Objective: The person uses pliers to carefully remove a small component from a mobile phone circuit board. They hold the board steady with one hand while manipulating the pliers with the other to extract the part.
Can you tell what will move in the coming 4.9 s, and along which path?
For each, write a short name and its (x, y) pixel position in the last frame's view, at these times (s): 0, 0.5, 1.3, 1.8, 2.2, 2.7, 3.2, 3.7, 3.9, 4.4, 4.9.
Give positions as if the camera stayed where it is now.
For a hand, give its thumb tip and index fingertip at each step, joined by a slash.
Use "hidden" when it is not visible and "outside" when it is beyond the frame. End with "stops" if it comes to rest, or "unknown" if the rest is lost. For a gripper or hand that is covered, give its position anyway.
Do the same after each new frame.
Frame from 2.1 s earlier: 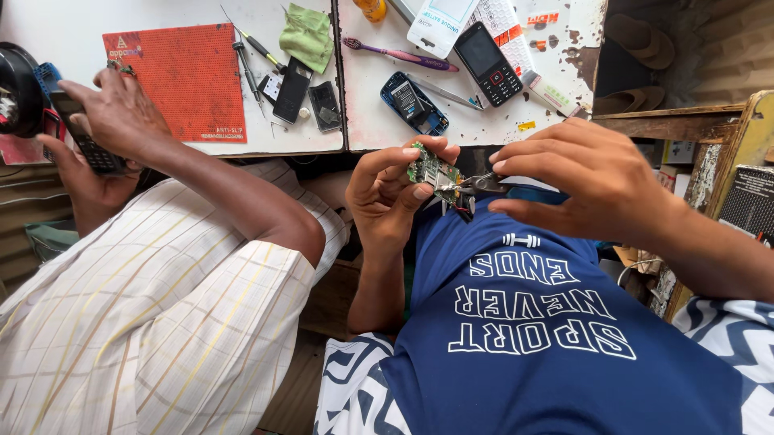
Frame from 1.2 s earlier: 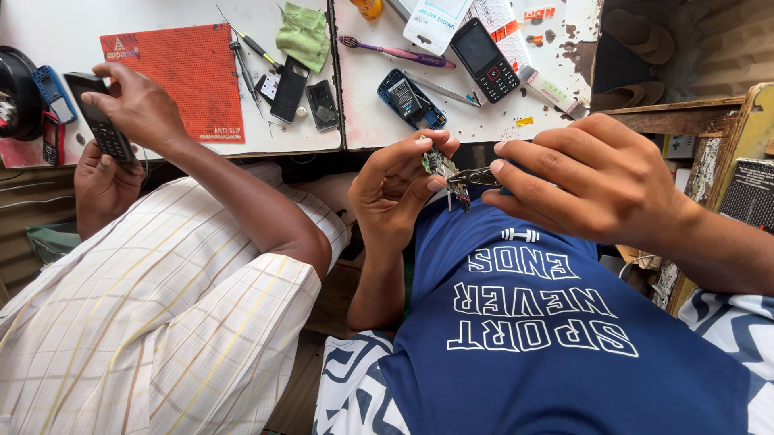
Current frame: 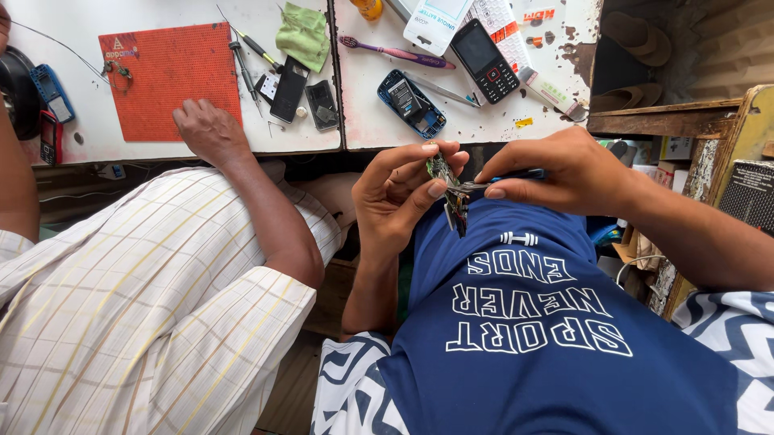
green phone circuit board: (449, 191) (422, 183) (446, 169) (436, 164) (439, 167) (437, 171) (438, 172) (435, 165) (432, 168) (442, 191) (440, 183)
blue-handled pliers: (498, 182) (496, 170) (488, 142) (502, 183) (494, 186) (481, 184) (478, 183) (468, 177) (463, 182) (472, 190) (498, 180)
left hand: (442, 182)/(432, 148) (408, 162)/(405, 150) (432, 180)/(423, 135) (423, 171)/(405, 124) (434, 182)/(413, 130) (437, 196)/(411, 148) (442, 188)/(416, 144) (436, 180)/(416, 145) (431, 175)/(416, 136) (437, 184)/(441, 145) (432, 187)/(423, 145)
right hand: (499, 199)/(490, 181) (507, 176)/(496, 152) (479, 158)/(467, 138) (477, 202)/(476, 163) (472, 201)/(473, 161) (477, 201)/(477, 167) (479, 198)/(476, 159) (476, 199)/(474, 159) (475, 204)/(471, 162) (495, 195)/(476, 184) (496, 204)/(487, 175)

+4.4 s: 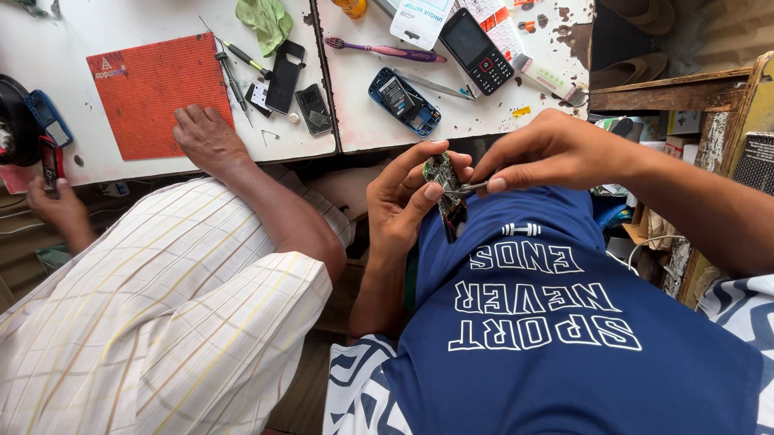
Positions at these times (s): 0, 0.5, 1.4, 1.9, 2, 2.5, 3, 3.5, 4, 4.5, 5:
blue-handled pliers: (476, 187) (502, 174) (499, 186) (496, 186) (497, 186) (500, 186) (489, 192) (505, 176) (476, 193) stops
left hand: (439, 184)/(441, 144) (435, 188)/(422, 146) (448, 206)/(432, 152) (446, 202)/(432, 149) (446, 204)/(432, 151) (445, 196)/(427, 155) (441, 205)/(430, 165) (440, 205)/(423, 161) (438, 201)/(421, 152) (441, 207)/(425, 154) (439, 208)/(427, 154)
right hand: (500, 191)/(480, 180) (502, 200)/(491, 170) (492, 207)/(487, 169) (495, 209)/(490, 168) (495, 208)/(488, 167) (486, 202)/(487, 165) (499, 187)/(495, 164) (500, 206)/(499, 165) (487, 205)/(487, 170) (480, 211)/(482, 173) (484, 214)/(483, 172)

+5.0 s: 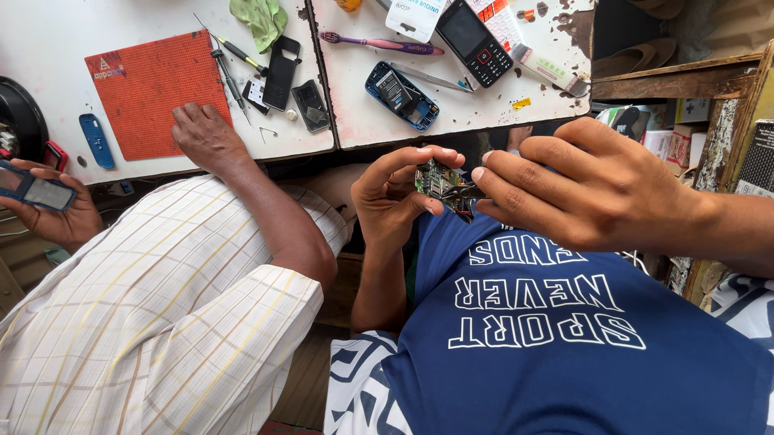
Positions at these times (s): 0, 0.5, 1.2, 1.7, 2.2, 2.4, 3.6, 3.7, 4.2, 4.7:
green phone circuit board: (444, 186) (446, 177) (446, 186) (445, 179) (445, 175) (446, 174) (446, 169) (447, 169) (455, 179) (452, 173)
blue-handled pliers: (474, 193) (488, 190) (494, 210) (500, 194) (496, 188) (495, 186) (497, 183) (498, 183) (509, 199) (502, 199)
left hand: (439, 205)/(427, 150) (442, 204)/(424, 162) (435, 213)/(423, 166) (442, 210)/(421, 162) (452, 206)/(424, 166) (450, 204)/(423, 166) (462, 201)/(429, 176) (463, 200)/(432, 177) (453, 202)/(445, 153) (448, 191)/(437, 146)
right hand: (484, 211)/(483, 168) (490, 212)/(486, 176) (494, 190)/(486, 219) (487, 215)/(488, 170) (482, 206)/(489, 161) (484, 205)/(488, 164) (490, 208)/(487, 170) (492, 207)/(486, 170) (510, 175)/(494, 211) (506, 186)/(491, 202)

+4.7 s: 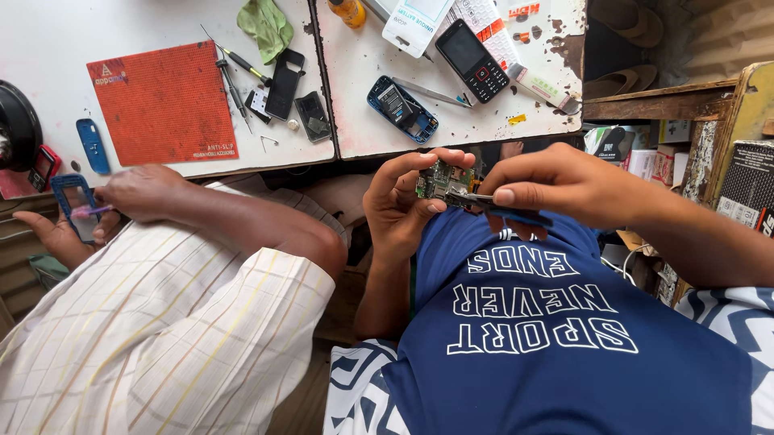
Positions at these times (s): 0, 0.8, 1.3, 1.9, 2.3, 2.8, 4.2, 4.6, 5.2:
green phone circuit board: (447, 182) (450, 182) (450, 187) (451, 194) (452, 199) (453, 196) (447, 184) (447, 176) (437, 186)
blue-handled pliers: (496, 208) (494, 187) (506, 190) (500, 197) (503, 194) (512, 193) (491, 174) (492, 164) (497, 175)
left hand: (444, 200)/(433, 156) (453, 206)/(430, 159) (444, 195)/(437, 156) (439, 194)/(440, 140) (442, 202)/(438, 156) (451, 210)/(430, 166) (463, 186)/(441, 161) (462, 179)/(441, 157) (451, 193)/(434, 166)
right hand: (499, 196)/(485, 212) (489, 213)/(489, 167) (506, 210)/(499, 168) (506, 179)/(495, 171) (508, 207)/(512, 174) (510, 207)/(525, 178) (492, 187)/(496, 159) (505, 177)/(493, 144) (498, 205)/(500, 160)

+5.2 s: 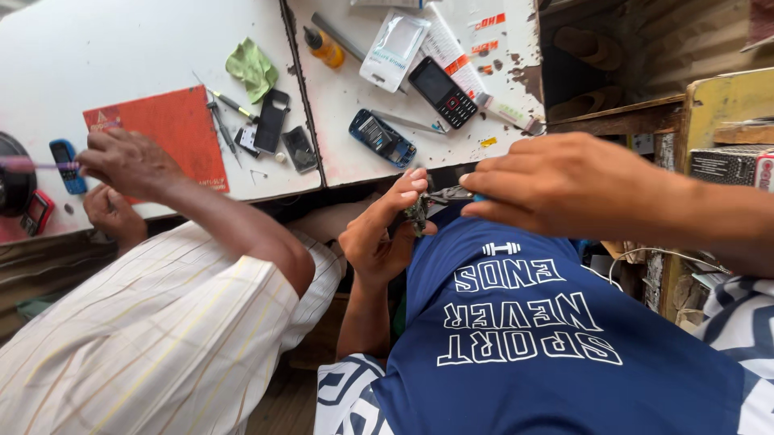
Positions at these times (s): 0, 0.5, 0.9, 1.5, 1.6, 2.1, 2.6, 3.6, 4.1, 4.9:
green phone circuit board: (418, 208) (404, 212) (401, 211) (417, 201) (410, 205) (403, 198) (404, 194) (411, 184) (417, 189) (402, 176)
blue-handled pliers: (472, 195) (481, 191) (479, 190) (462, 193) (462, 192) (470, 185) (473, 181) stops
left hand: (433, 214)/(414, 190) (418, 231)/(386, 194) (417, 234)/(379, 201) (427, 202)/(409, 184) (414, 204)/(402, 187) (421, 207)/(397, 178) (425, 206)/(399, 172) (424, 198)/(399, 167) (433, 194)/(416, 168) (419, 203)/(375, 181)
right hand: (475, 222)/(474, 181) (478, 219)/(473, 180) (477, 212)/(469, 182) (460, 209)/(467, 177) (462, 209)/(469, 177) (466, 201)/(466, 169) (466, 197)/(468, 164) (466, 188)/(471, 153) (465, 186)/(469, 150) (466, 191)/(460, 161)

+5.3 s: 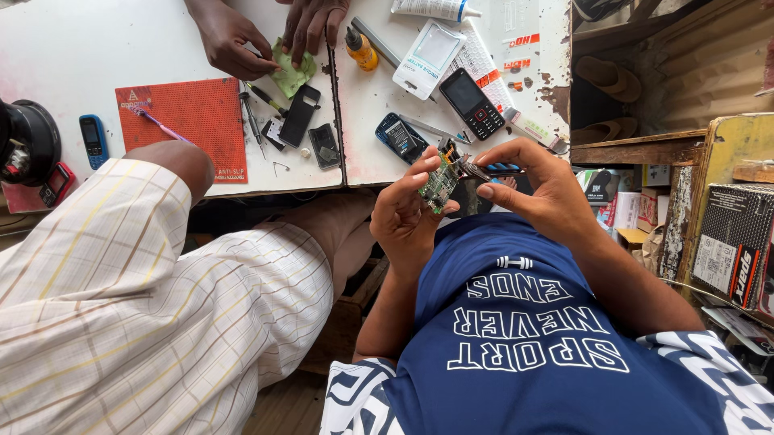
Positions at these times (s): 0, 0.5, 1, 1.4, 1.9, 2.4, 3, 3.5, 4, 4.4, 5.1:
green phone circuit board: (443, 178) (439, 174) (436, 171) (437, 179) (435, 188) (420, 191) (288, 181) (432, 157) (404, 196) (408, 201) (396, 173)
blue-handled pliers: (493, 172) (492, 176) (494, 177) (508, 176) (512, 173) (596, 160) (577, 213) (602, 197) (638, 176) (508, 90) (490, 63)
left hand: (456, 206)/(424, 176) (448, 201)/(415, 171) (442, 195)/(410, 159) (431, 196)/(409, 152) (413, 200)/(412, 152) (391, 212)/(392, 159) (261, 211)/(250, 166) (406, 173)/(398, 119) (387, 197)/(389, 155) (394, 198)/(393, 161) (390, 174)/(375, 144)
right hand: (481, 194)/(481, 164) (477, 197)/(483, 170) (486, 195)/(485, 169) (476, 190)/(484, 160) (485, 196)/(492, 169) (575, 156)/(586, 147) (579, 177)/(581, 178) (560, 211)/(570, 194) (636, 168)/(653, 150) (500, 109)/(506, 80) (449, 152)/(441, 133)

